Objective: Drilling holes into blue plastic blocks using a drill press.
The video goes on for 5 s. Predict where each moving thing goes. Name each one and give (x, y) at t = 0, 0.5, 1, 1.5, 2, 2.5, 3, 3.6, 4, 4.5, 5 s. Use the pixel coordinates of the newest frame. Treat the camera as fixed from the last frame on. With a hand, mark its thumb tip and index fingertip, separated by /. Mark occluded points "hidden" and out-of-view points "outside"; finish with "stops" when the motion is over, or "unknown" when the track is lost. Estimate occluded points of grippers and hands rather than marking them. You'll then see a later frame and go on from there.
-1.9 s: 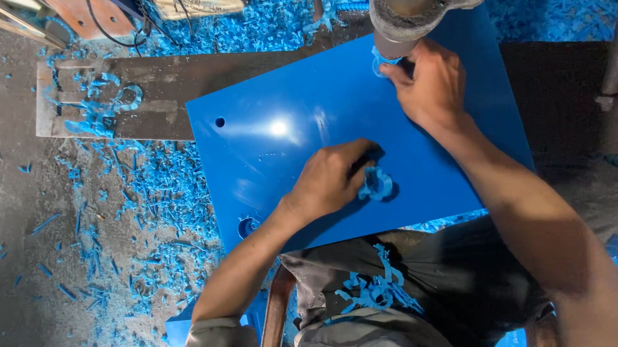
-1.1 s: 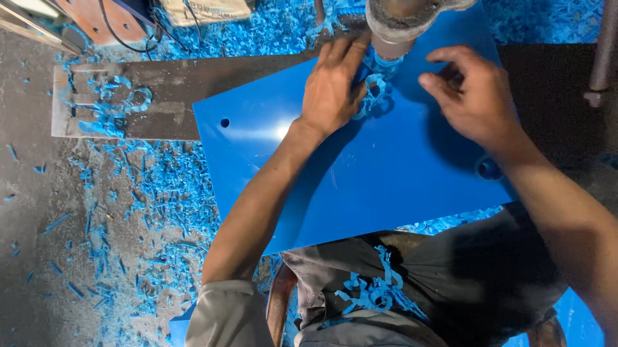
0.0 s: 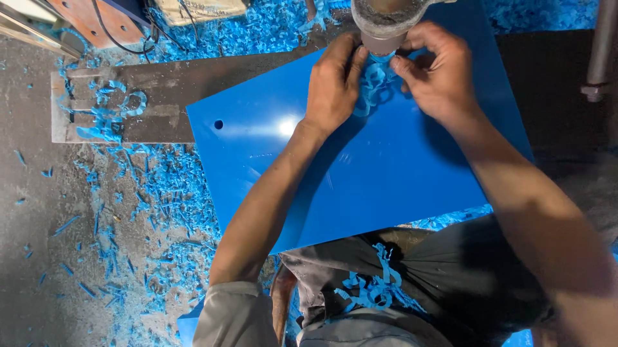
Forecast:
clump of curly blue plastic shavings: (374, 85) (373, 88) (395, 165) (412, 300) hidden hidden hidden hidden hidden hidden hidden
metal drill press feed lever: (602, 50) (602, 50) (602, 50) (602, 50) (590, 40) (513, 0) stops
left hand: (364, 51)/(360, 40) (365, 58)/(360, 50) (385, 138)/(374, 146) (414, 278)/(413, 271) (324, 71)/(309, 51) (332, 69)/(320, 55) (333, 59)/(322, 50) (336, 67)/(324, 53) (335, 67)/(322, 52) (335, 66)/(327, 56) (373, 76)/(360, 72)
right hand: (391, 61)/(397, 44) (393, 60)/(394, 54) (396, 119)/(406, 123) (442, 307)/(441, 294) (558, 110)/outside (515, 89)/(541, 66) (386, 69)/(429, 24) (375, 88)/(361, 49) (389, 65)/(368, 30) (390, 66)/(376, 25) (372, 68)/(366, 37)

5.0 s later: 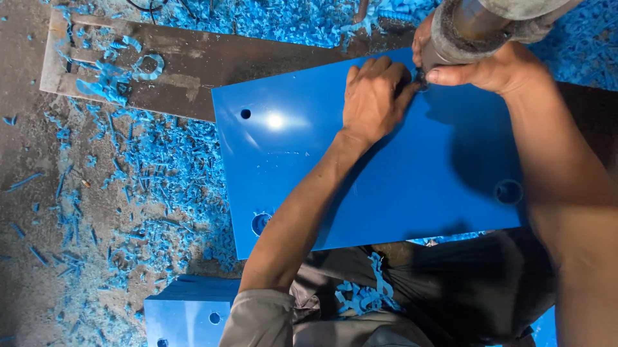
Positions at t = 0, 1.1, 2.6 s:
metal drill chuck with bit: (436, 60) (442, 61) (448, 70)
left hand: (417, 89)/(404, 82) (390, 71)/(382, 49) (414, 91)/(417, 76)
right hand: (429, 83)/(429, 50) (430, 115)/(412, 65) unknown

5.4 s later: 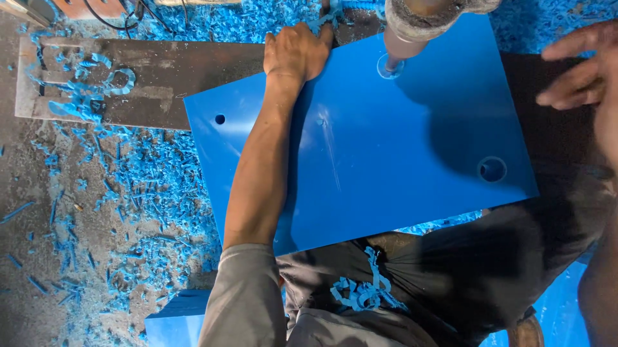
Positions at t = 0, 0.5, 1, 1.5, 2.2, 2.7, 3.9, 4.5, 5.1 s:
metal drill press feed lever: hidden hidden (614, 31) (610, 27) (599, 34) (592, 40) hidden hidden hidden
right hand: (609, 48)/(574, 59) (583, 11)/(577, 71) (565, 22)/(566, 59) (561, 45)/(565, 60) (560, 38)/(560, 56) (555, 34)/(552, 67) (546, 25)/(547, 55) (547, 14)/(539, 41) (536, 7)/(528, 32)

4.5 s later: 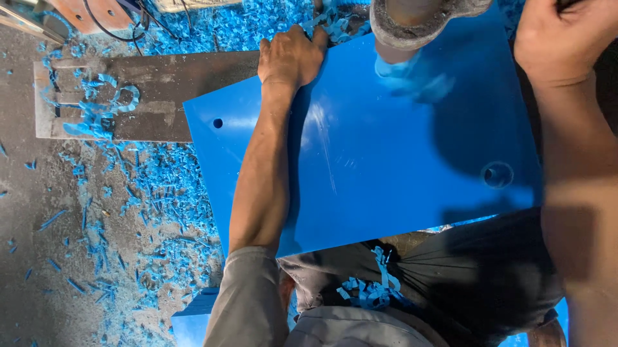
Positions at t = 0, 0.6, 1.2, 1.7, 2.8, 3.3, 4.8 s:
right hand: outside/(549, 21) outside/(537, 11) (526, 31)/outside (448, 69)/(480, 29) (404, 85)/(418, 83) (410, 72)/(415, 53) unknown

